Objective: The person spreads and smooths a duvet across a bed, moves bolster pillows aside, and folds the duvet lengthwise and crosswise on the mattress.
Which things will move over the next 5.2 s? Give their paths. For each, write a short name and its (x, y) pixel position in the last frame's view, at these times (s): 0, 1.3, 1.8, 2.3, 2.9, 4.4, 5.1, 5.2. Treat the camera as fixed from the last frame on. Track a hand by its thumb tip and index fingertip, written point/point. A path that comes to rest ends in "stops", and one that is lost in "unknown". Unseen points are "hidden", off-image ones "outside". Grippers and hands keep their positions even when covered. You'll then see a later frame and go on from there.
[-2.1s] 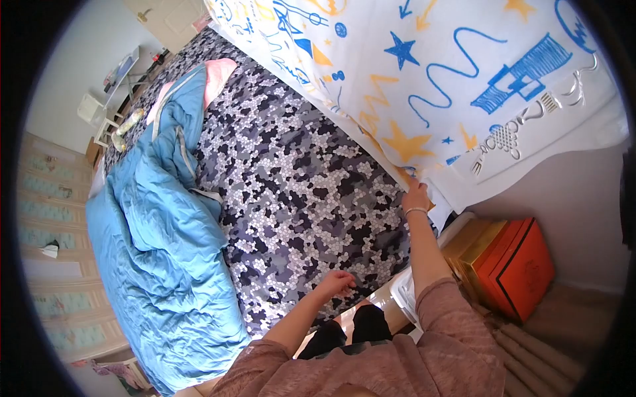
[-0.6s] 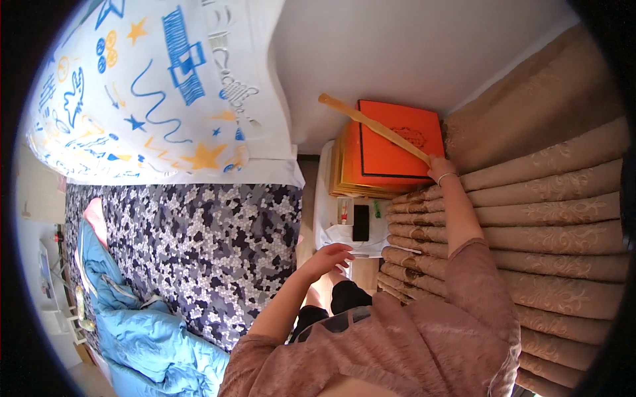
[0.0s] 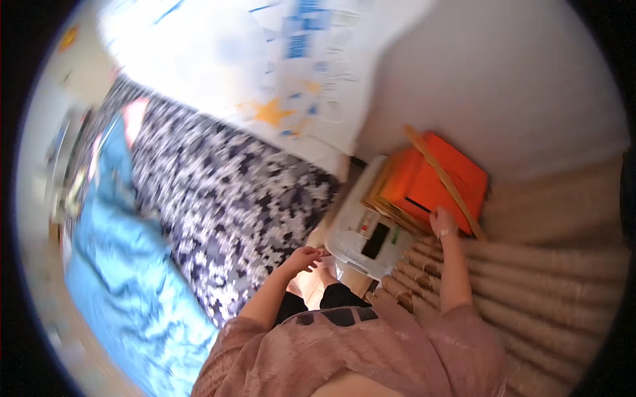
blue duvet: (129, 273) (107, 328) (121, 307) (109, 305) (121, 319) (165, 266) (189, 257) (189, 257)
left hand: (319, 255)/(320, 255) (195, 369)/(195, 357) (199, 331)/(183, 324) (200, 346)/(202, 336) (199, 348)/(204, 339) (271, 316)/(272, 316) (284, 336)/(286, 337) (292, 341)/(295, 343)
right hand: (433, 214)/(436, 213) (209, 267)/(211, 265) (177, 279)/(173, 275) (171, 248)/(180, 245) (147, 266)/(150, 254) (263, 184)/(260, 164) (247, 253)/(251, 249) (248, 270)/(252, 267)

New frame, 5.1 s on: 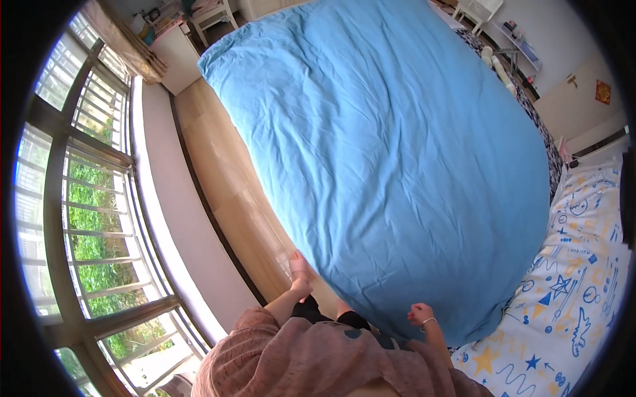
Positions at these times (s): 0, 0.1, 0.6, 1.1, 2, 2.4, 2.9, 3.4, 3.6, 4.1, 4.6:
blue duvet: (388, 164) (388, 164) (388, 164) (433, 204) (459, 205) (452, 195) (380, 161) (381, 123) stops
left hand: (310, 288)/(307, 288) (301, 293)/(297, 294) (290, 259)/(285, 259) (349, 289)/(346, 286) (332, 256)/(330, 266) (323, 201)/(331, 200) (298, 254)/(298, 251) (235, 213)/(236, 216) (219, 172)/(221, 174) (182, 130)/(184, 133) (194, 70)/(196, 72)
right hand: (414, 306)/(413, 307) (400, 301)/(399, 302) (392, 339)/(389, 340) (448, 275)/(454, 267) (485, 333)/(486, 329) (507, 379)/(504, 380) (426, 378)/(423, 379) (396, 254)/(394, 256) (366, 207)/(365, 208) (277, 111)/(277, 114) (231, 91)/(232, 94)

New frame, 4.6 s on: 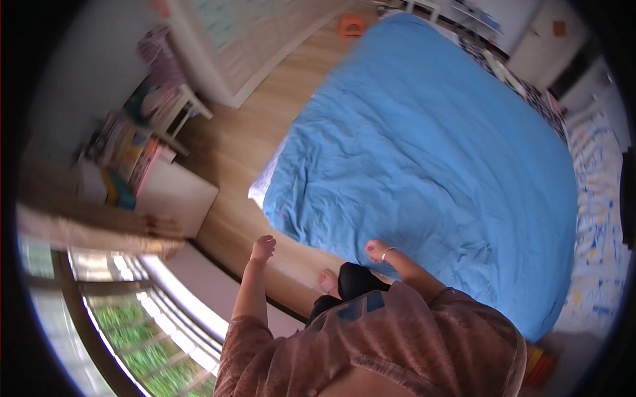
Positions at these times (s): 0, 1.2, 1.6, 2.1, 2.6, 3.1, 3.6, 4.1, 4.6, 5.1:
blue duvet: (427, 174) (381, 157) (435, 185) (435, 185) (435, 185) (435, 185) (435, 185) (435, 185) (435, 185) (436, 103)
left hand: (275, 241)/(272, 238) (233, 200)/(237, 193) (230, 183)/(226, 183) (238, 158)/(234, 159) (242, 111)/(241, 109) (301, 76)/(298, 75) (282, 51)/(281, 52) (346, 24)/(345, 25) (391, 22)/(395, 21) (401, 22)/(407, 25)
right hand: (366, 251)/(367, 253) (242, 226)/(246, 215) (261, 225)/(264, 227) (275, 193)/(276, 196) (267, 158)/(268, 161) (263, 190)/(260, 191) (333, 71)/(332, 74) (337, 64)/(336, 65) (375, 41)/(375, 43) (390, 16)/(399, 20)

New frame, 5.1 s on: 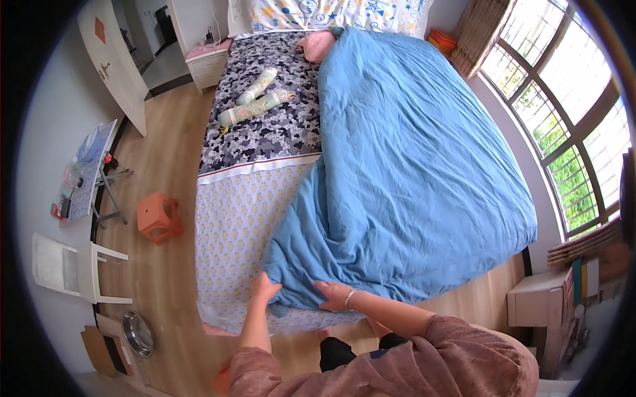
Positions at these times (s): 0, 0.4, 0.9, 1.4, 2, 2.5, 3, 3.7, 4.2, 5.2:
blue duvet: (402, 174) (434, 175) (461, 194) (443, 211) (382, 202) (378, 214) (410, 161) stops
left hand: (284, 286)/(270, 275) (336, 301)/(339, 297) (359, 278)/(365, 282) (261, 197)/(279, 184) (233, 300)/(231, 296) (213, 309)/(211, 309) (225, 358)/(227, 362) (156, 337)/(158, 340) (137, 266)/(138, 268) (162, 144)/(162, 146)
right hand: (325, 306)/(318, 284) (350, 309)/(350, 285) (378, 323)/(378, 298) (344, 353)/(341, 330) (295, 348)/(292, 339) (341, 362)/(337, 359) (320, 354)/(318, 352) (229, 320)/(230, 321) (202, 263)/(201, 264) (200, 172)/(200, 173)

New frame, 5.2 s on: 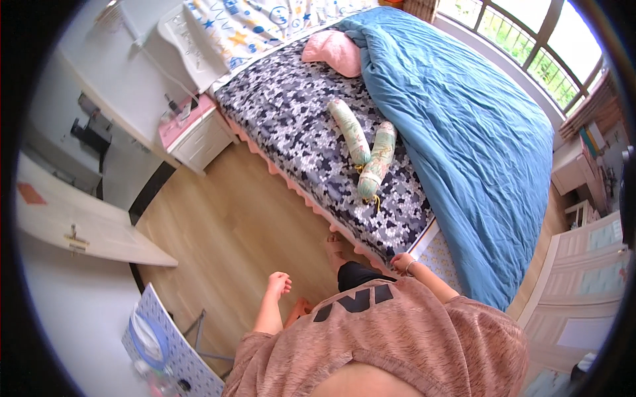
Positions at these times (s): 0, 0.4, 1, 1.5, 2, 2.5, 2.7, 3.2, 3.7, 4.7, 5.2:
blue duvet: (467, 129) (467, 129) (467, 129) (467, 129) (467, 129) (467, 129) (467, 129) (467, 129) (448, 114) (432, 107) (430, 102)
green floral bolster pillow: (351, 129) (351, 129) (350, 126) (323, 124) (277, 105) (238, 71) stops
green floral bolster pillow: (379, 161) (379, 161) (375, 151) (340, 122) (289, 104) (266, 65) stops
left hand: (286, 275)/(288, 277) (280, 224)/(281, 227) (348, 140)/(340, 144) (325, 136)/(325, 133) (274, 109)/(270, 105) (264, 81)/(266, 76) (285, 92)/(287, 87) unknown
right hand: (395, 263)/(391, 263) (389, 202)/(392, 203) (371, 163)/(389, 161) (339, 136)/(352, 136) (286, 113)/(298, 115) (275, 97)/(278, 99) (316, 98)/(316, 102) (369, 102)/(367, 104) (388, 72)/(389, 74) (363, 81)/(364, 85) (396, 74)/(396, 78)

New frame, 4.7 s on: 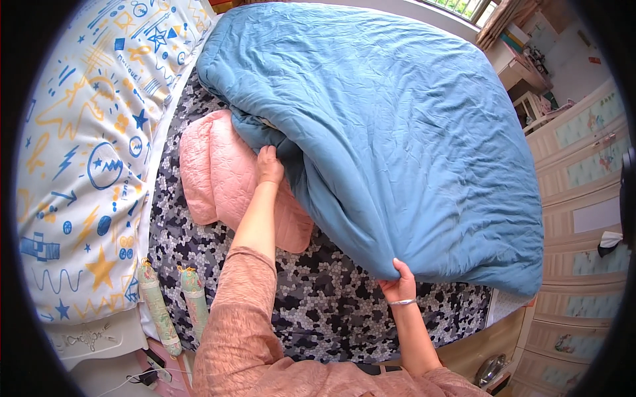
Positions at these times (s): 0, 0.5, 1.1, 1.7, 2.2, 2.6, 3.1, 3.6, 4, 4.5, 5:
blue duvet: (397, 139) (392, 133) (391, 139) (294, 180) (343, 197) (366, 205) (374, 213) (373, 222) (365, 227) (334, 221) (334, 196)
left hand: (277, 155)/(274, 147) (193, 143)/(198, 158) (268, 175)/(262, 165) (76, 287)/(85, 267) (178, 297)/(177, 300) (285, 318)/(293, 332) (250, 301)/(257, 293) (233, 383)/(241, 372) (236, 377)/(240, 367) (274, 371)/(271, 357) (222, 357)/(235, 350)
right hand: (397, 261)/(391, 256) (435, 212)/(430, 213) (401, 245)/(391, 250) (415, 231)/(411, 239) (403, 292)/(400, 300) (403, 312)/(400, 313) (408, 304)/(405, 304) (445, 294)/(434, 285) (461, 331)/(455, 326) (469, 332)/(468, 333) (460, 325)/(455, 326)

